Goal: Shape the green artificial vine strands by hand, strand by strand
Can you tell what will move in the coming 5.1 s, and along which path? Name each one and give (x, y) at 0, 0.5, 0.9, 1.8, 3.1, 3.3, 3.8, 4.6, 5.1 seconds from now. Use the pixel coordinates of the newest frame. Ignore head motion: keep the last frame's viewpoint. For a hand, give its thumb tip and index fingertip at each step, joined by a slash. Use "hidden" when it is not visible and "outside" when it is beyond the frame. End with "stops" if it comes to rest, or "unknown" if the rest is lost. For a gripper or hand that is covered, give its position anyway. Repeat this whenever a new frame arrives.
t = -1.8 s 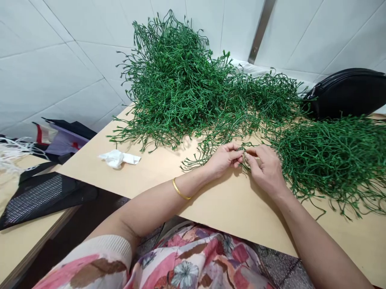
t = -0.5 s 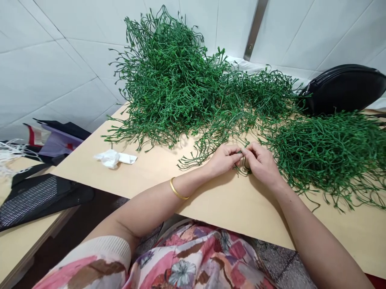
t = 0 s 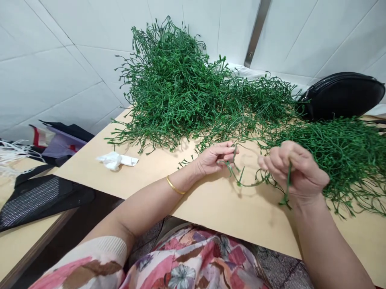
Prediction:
long green vine stem: (239, 182) (238, 179) (238, 180) (237, 177) (240, 186) (242, 190) (241, 187) (240, 187) (228, 190)
left hand: (238, 152)/(233, 154) (237, 147)/(234, 148) (237, 149)/(230, 148) (237, 151)/(237, 150) (241, 158)/(239, 159) (238, 162)/(240, 162) (242, 157)/(242, 154) (240, 159)/(240, 156) (242, 160)/(241, 159)

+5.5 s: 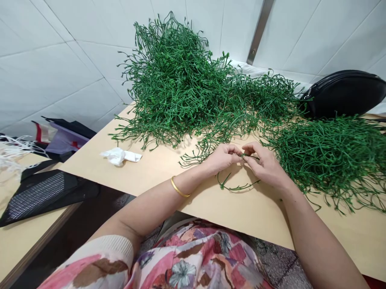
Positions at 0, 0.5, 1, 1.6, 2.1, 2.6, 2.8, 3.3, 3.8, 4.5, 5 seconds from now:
long green vine stem: (229, 188) (230, 188) (229, 192) (233, 198) (238, 197) (237, 195) (233, 196) (239, 205) (240, 196) (238, 189) (240, 199)
thin green vine strand: (250, 157) (249, 165) (251, 173) (263, 176) (252, 167) (246, 160) (245, 163) (285, 161) hidden hidden hidden
left hand: (246, 161)/(244, 159) (244, 155)/(240, 156) (241, 169)/(241, 168) (244, 162)/(238, 159) (249, 152)/(243, 153) (243, 146)/(238, 158) (246, 151)/(241, 161) (237, 136)/(234, 148) (236, 133)/(233, 145) (236, 136)/(230, 145) (237, 135)/(235, 147)
right hand: (248, 158)/(241, 153) (244, 158)/(240, 156) (242, 167)/(245, 175) (251, 152)/(253, 166) (241, 150)/(240, 151) (241, 153)/(240, 161) (241, 155)/(241, 164) (286, 137)/(282, 141) unknown

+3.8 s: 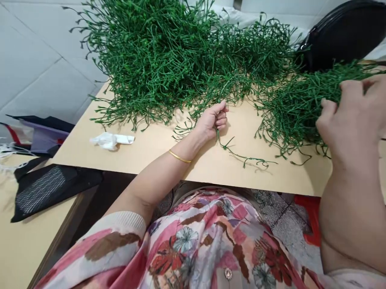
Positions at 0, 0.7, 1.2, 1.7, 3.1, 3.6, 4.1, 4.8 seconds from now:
long green vine stem: (236, 155) (234, 150) (237, 157) (220, 142) (252, 198) (252, 198) hidden hidden
left hand: (227, 97)/(226, 111) (227, 99)/(222, 111) (228, 99)/(227, 112) (222, 94)/(228, 113) (239, 108)/(233, 119) (228, 109)/(236, 85) (221, 91)/(224, 78) (207, 106)/(210, 111)

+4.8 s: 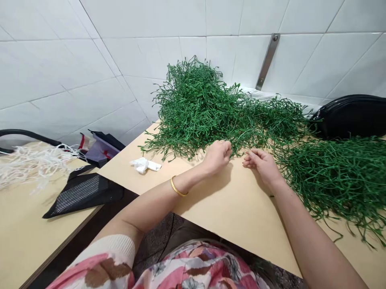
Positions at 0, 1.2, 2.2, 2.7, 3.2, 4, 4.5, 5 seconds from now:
tangled green vine sprig: hidden hidden hidden hidden hidden (243, 164) (218, 161) (215, 123)
left hand: (228, 152)/(230, 156) (239, 110)/(234, 109) (221, 116)/(221, 116) (243, 155)/(249, 153) (235, 141)/(234, 139) (240, 156)/(234, 160) (221, 149)/(215, 153) (209, 104)/(200, 109)
right hand: (246, 151)/(247, 155) (256, 152)/(252, 148) (271, 146)/(265, 145) (286, 138)/(281, 141) (267, 146)/(264, 151) (241, 156)/(241, 157) (234, 153)/(235, 136) (236, 146)/(233, 135)

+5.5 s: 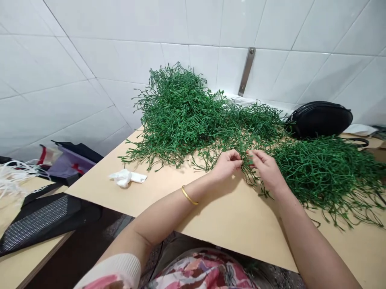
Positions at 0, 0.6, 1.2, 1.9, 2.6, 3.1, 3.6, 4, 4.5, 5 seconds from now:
tangled green vine sprig: (247, 163) (270, 170) (250, 170) (240, 172) (232, 162) (231, 162) (238, 171) (226, 161) (210, 165) (236, 175)
left hand: (243, 163)/(240, 163) (243, 166)/(243, 162) (231, 149)/(229, 149) (242, 161)/(238, 161) (233, 160)/(231, 161) (226, 157)/(225, 160) (232, 172)/(231, 175) (213, 169)/(213, 175) (208, 159)/(205, 163) (236, 164)/(233, 159)
right hand: (248, 155)/(245, 154) (279, 150)/(280, 149) (246, 160)/(248, 158) (239, 164)/(239, 161) (247, 157)/(249, 162) (248, 162)/(249, 150) (244, 153)/(247, 152) (238, 138)/(247, 141) (219, 124)/(223, 127) (263, 137)/(260, 138)

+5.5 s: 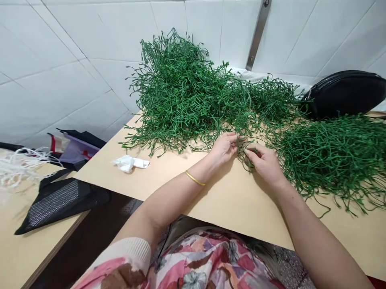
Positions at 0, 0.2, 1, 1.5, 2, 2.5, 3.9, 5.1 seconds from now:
left hand: (239, 137)/(235, 134) (245, 139)/(245, 143) (247, 137)/(241, 139) (248, 139)/(241, 144) (252, 141)/(248, 143) (244, 135)/(245, 136) (247, 142)/(242, 143) (247, 140)/(241, 145)
right hand: (244, 150)/(243, 153) (251, 148)/(252, 151) (260, 143)/(258, 140) (249, 149)/(249, 150) (253, 145)/(253, 153) (250, 145)/(250, 154) (308, 131)/(317, 122) (243, 158)/(249, 167)

